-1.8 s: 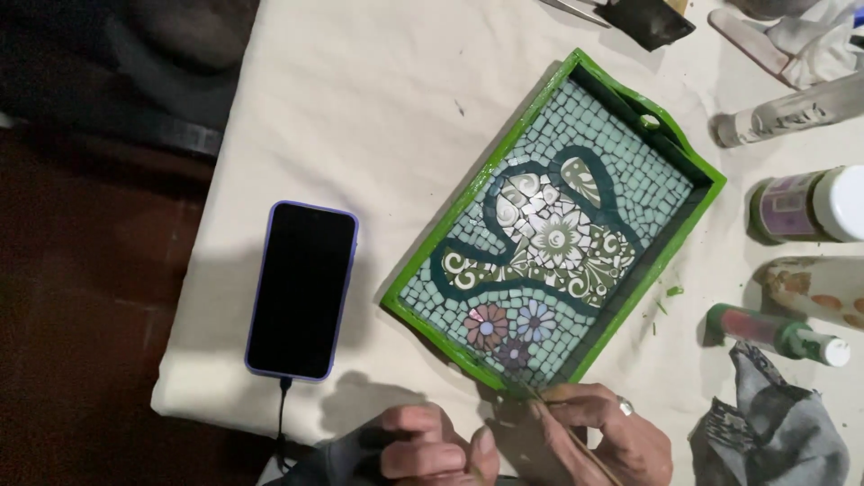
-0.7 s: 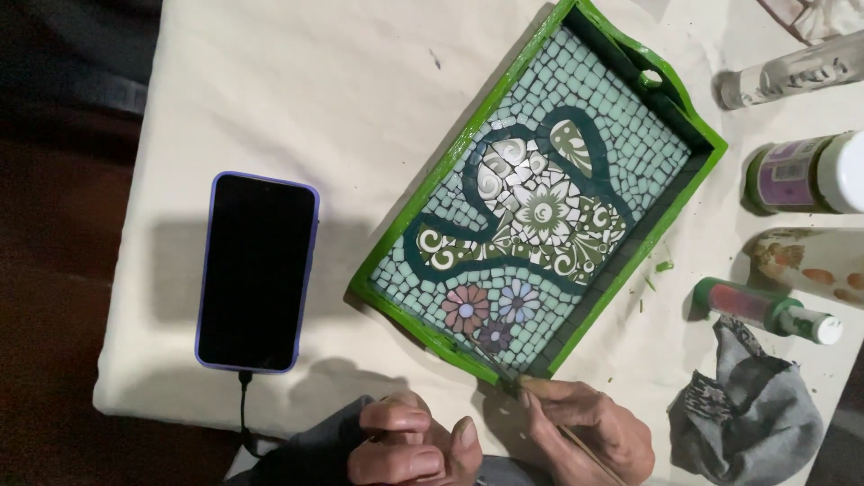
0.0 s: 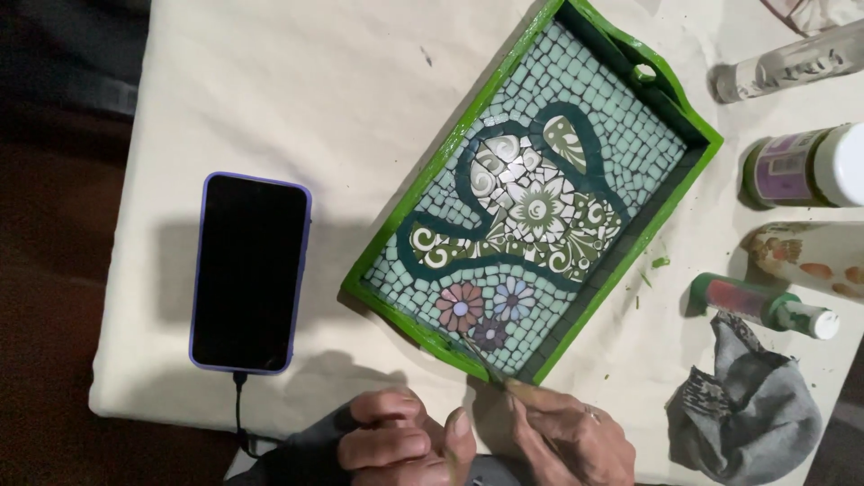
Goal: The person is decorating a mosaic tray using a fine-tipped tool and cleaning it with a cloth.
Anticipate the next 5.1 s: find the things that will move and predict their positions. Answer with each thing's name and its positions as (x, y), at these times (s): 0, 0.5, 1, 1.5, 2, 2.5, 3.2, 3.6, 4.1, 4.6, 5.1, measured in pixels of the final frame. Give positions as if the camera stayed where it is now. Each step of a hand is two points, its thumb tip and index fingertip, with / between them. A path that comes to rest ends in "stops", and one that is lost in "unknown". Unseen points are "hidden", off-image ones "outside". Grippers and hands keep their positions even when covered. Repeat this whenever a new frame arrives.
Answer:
thin fine-tipped paintbrush: (524, 401) (526, 402) (528, 399) (527, 399) (528, 402) (527, 399) (513, 404) (512, 406) (512, 405) (520, 403) (550, 409)
left hand: (461, 424)/(422, 456) (459, 408)/(433, 451) (460, 408)/(440, 449) (459, 402)/(457, 452) (460, 401)/(456, 452) (463, 403)/(459, 453) (466, 401)/(454, 453) (459, 396)/(453, 447) (462, 394)/(456, 443) (461, 397)/(454, 441) (454, 392)/(450, 436)
right hand: (507, 414)/(540, 440) (510, 417)/(531, 441) (509, 410)/(536, 435) (511, 415)/(537, 438) (510, 413)/(537, 443) (513, 410)/(538, 439) (498, 403)/(523, 433) (499, 411)/(522, 436) (497, 404)/(524, 429) (507, 408)/(526, 433) (529, 409)/(550, 422)

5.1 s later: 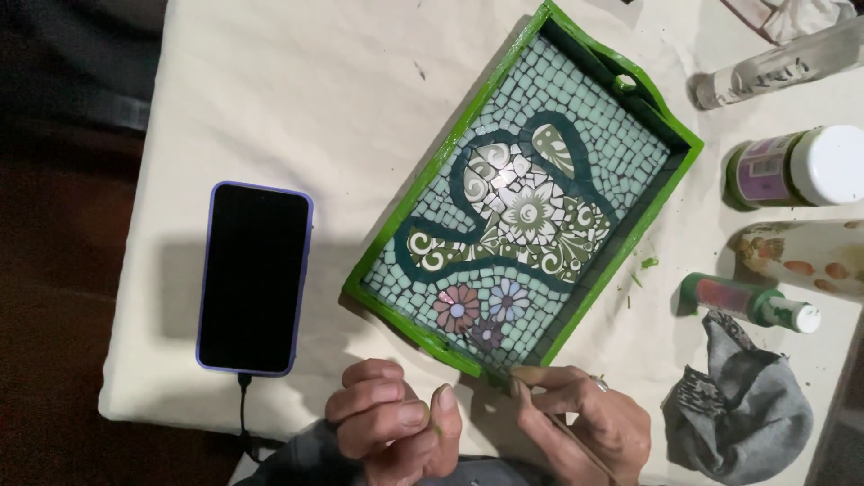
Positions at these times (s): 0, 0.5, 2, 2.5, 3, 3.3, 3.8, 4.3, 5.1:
thin fine-tipped paintbrush: (536, 404) (537, 401) (449, 364) (442, 366) (446, 357) (446, 358) (418, 305) (425, 296) (427, 292)
left hand: (441, 390)/(436, 432) (439, 387)/(430, 433) (435, 399)/(425, 426) (447, 412)/(423, 450) (457, 404)/(436, 438) (442, 408)/(430, 436) (440, 388)/(418, 401) (440, 381)/(426, 413) (442, 387)/(435, 400)
right hand: (516, 405)/(537, 416) (517, 407)/(540, 420) (430, 373)/(445, 376) (429, 392)/(439, 376) (446, 380)/(441, 362) (447, 384)/(445, 368) (413, 340)/(409, 319) (426, 329)/(418, 309) (426, 318)/(418, 298)

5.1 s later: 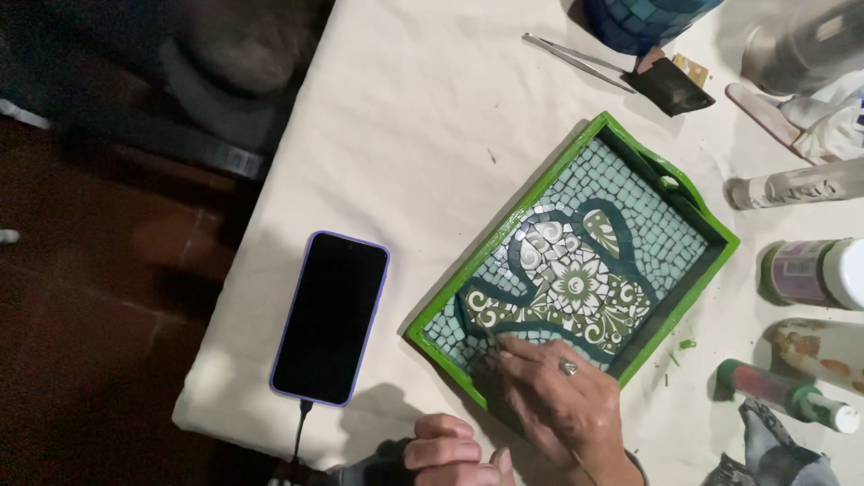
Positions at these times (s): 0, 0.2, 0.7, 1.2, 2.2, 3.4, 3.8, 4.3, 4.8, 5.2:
thin fine-tipped paintbrush: (508, 358) (510, 357) (507, 360) (513, 364) (506, 362) (529, 353) (526, 352) stops
right hand: (504, 382)/(500, 362) (510, 383)/(503, 365) (511, 389)/(503, 369) (510, 394)/(508, 376) (503, 387)/(502, 371) (526, 379)/(523, 357) (524, 379)/(522, 360) (526, 368)/(521, 354) (522, 379)/(519, 361) (519, 375)/(518, 359)

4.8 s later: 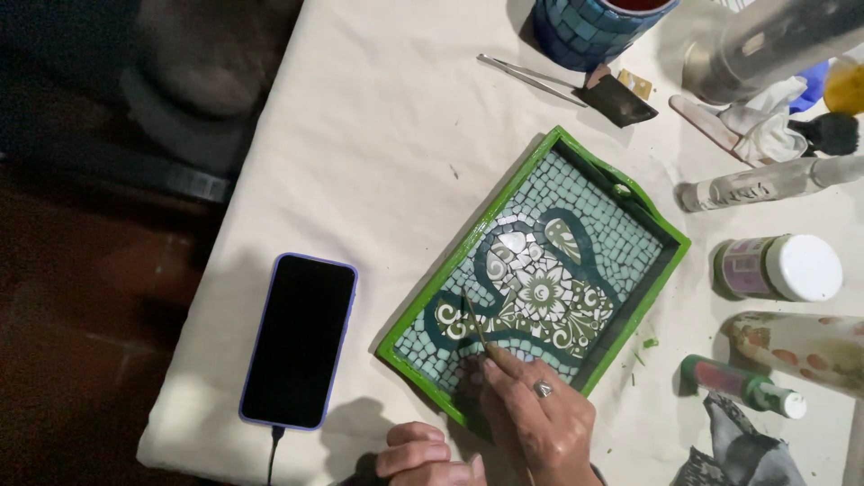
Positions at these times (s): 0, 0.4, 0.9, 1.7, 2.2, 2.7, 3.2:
thin fine-tipped paintbrush: (487, 359) (487, 355) (486, 358) (515, 346) (500, 334) (499, 333) (506, 324)
right hand: (488, 384)/(484, 366) (485, 381)/(483, 364) (485, 379)/(481, 366) (515, 371)/(510, 356) (505, 361)/(493, 339) (502, 360)/(492, 335) (508, 347)/(499, 322)

